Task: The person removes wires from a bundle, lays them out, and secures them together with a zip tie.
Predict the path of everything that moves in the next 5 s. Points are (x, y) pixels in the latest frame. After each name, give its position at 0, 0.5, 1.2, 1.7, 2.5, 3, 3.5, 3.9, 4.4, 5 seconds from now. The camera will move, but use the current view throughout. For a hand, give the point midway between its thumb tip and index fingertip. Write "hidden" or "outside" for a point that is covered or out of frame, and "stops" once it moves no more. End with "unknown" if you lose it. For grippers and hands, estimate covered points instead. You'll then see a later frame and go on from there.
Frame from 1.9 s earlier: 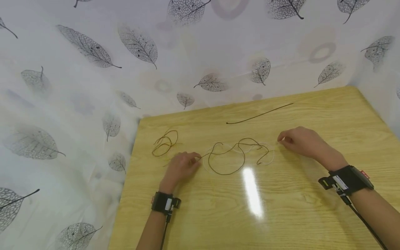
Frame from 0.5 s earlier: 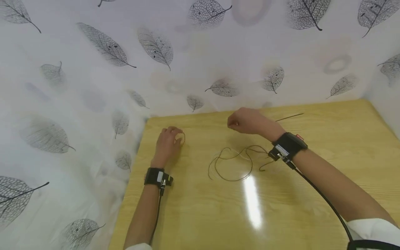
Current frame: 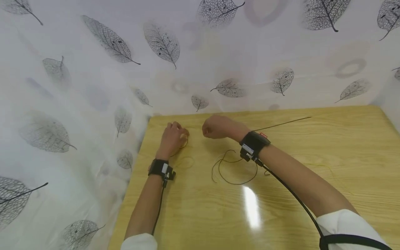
red wire: (186, 142) (184, 145) (180, 141) (168, 137) (154, 133) (146, 128) (148, 124) (152, 122) (135, 114) (183, 114)
left hand: (186, 136) (182, 131) (153, 117) (126, 109) (90, 107) (94, 109) (109, 114) (106, 120) (67, 122) (120, 126)
right hand: (207, 135) (191, 140) (179, 133) (179, 141) (179, 142) (179, 123) (179, 112) (188, 108) (198, 109) (240, 105)

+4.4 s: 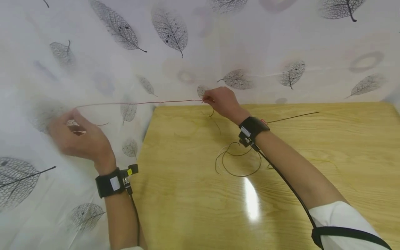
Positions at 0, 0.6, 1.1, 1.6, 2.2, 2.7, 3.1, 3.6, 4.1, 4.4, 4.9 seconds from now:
red wire: (143, 103) (190, 105) (257, 143) (256, 159) stops
left hand: (73, 110) (126, 115) (197, 148) (207, 155) (216, 155) (217, 149) (216, 143) (213, 135) (211, 129) (213, 128) (217, 138)
right hand: (204, 101) (248, 98) (316, 140) (315, 150) (304, 151) (295, 145) (288, 141) (275, 141) (275, 142) (261, 136) (229, 131)

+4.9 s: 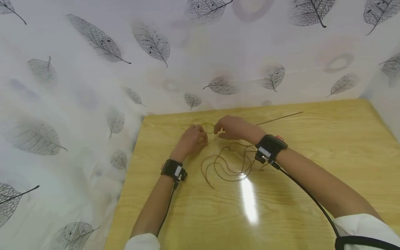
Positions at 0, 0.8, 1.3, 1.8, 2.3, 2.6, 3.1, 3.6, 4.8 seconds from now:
yellow wire: (210, 132) (190, 127) (198, 126) (234, 142) (252, 153) (251, 157) (250, 159) stops
yellow wire: (209, 126) (209, 126) (209, 126) (209, 126) (209, 126) (209, 126) (209, 126) (209, 126) (204, 132)
left hand: (206, 143) (174, 130) (161, 140) (174, 152) (184, 161) (186, 164) (192, 166) (192, 153) (202, 133)
right hand: (217, 135) (207, 124) (237, 117) (294, 133) (319, 146) (315, 151) (307, 152) (282, 138) (210, 134)

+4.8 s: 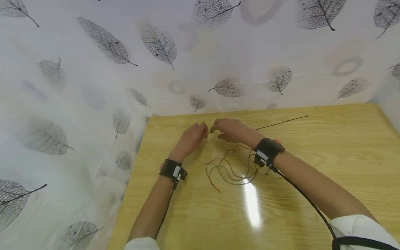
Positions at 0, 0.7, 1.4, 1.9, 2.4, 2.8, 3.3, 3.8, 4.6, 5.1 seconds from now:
yellow wire: (209, 134) (211, 128) (248, 151) (253, 152) (252, 152) stops
black zip tie: (274, 124) (274, 124) (274, 124) (274, 124) (274, 124) (274, 124) (274, 124) (274, 124) (282, 127) (281, 127)
left hand: (206, 135) (194, 133) (203, 157) (204, 164) (206, 164) (204, 166) (209, 167) (211, 161) (217, 154) (218, 154)
right hand: (215, 136) (229, 124) (291, 150) (300, 155) (298, 155) (303, 154) (291, 156) (289, 144) (269, 128) (268, 126)

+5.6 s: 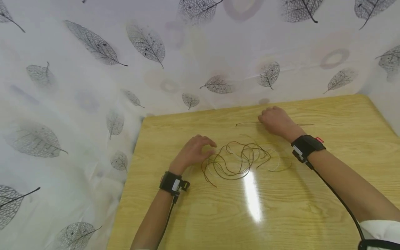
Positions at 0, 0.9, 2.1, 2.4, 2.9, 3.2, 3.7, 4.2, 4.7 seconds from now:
yellow wire: (246, 158) (246, 158) (250, 160) (251, 160) (251, 160) (250, 160) (252, 163) stops
yellow wire: (242, 149) (242, 149) (237, 155) stops
black zip tie: (262, 126) (249, 135) (271, 134) (283, 136) (288, 140) (289, 139) (300, 137) (292, 140) (289, 138)
left hand: (215, 150) (224, 150) (207, 152) (204, 152) (201, 151) (198, 149) (189, 147) (200, 146) (205, 142)

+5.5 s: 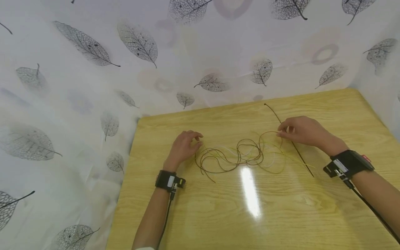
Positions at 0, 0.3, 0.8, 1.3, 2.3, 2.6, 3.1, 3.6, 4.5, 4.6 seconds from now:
black zip tie: (289, 136) (287, 135) (287, 132) (264, 147) (246, 194) (242, 188) (233, 175) (230, 164) stops
left hand: (202, 141) (202, 141) (201, 142) (201, 141) (201, 142) (203, 142) (211, 143) (218, 144) (220, 152) (219, 152)
right hand: (279, 134) (276, 133) (279, 129) (261, 149) (244, 194) (244, 193) (236, 190) (233, 174) stops

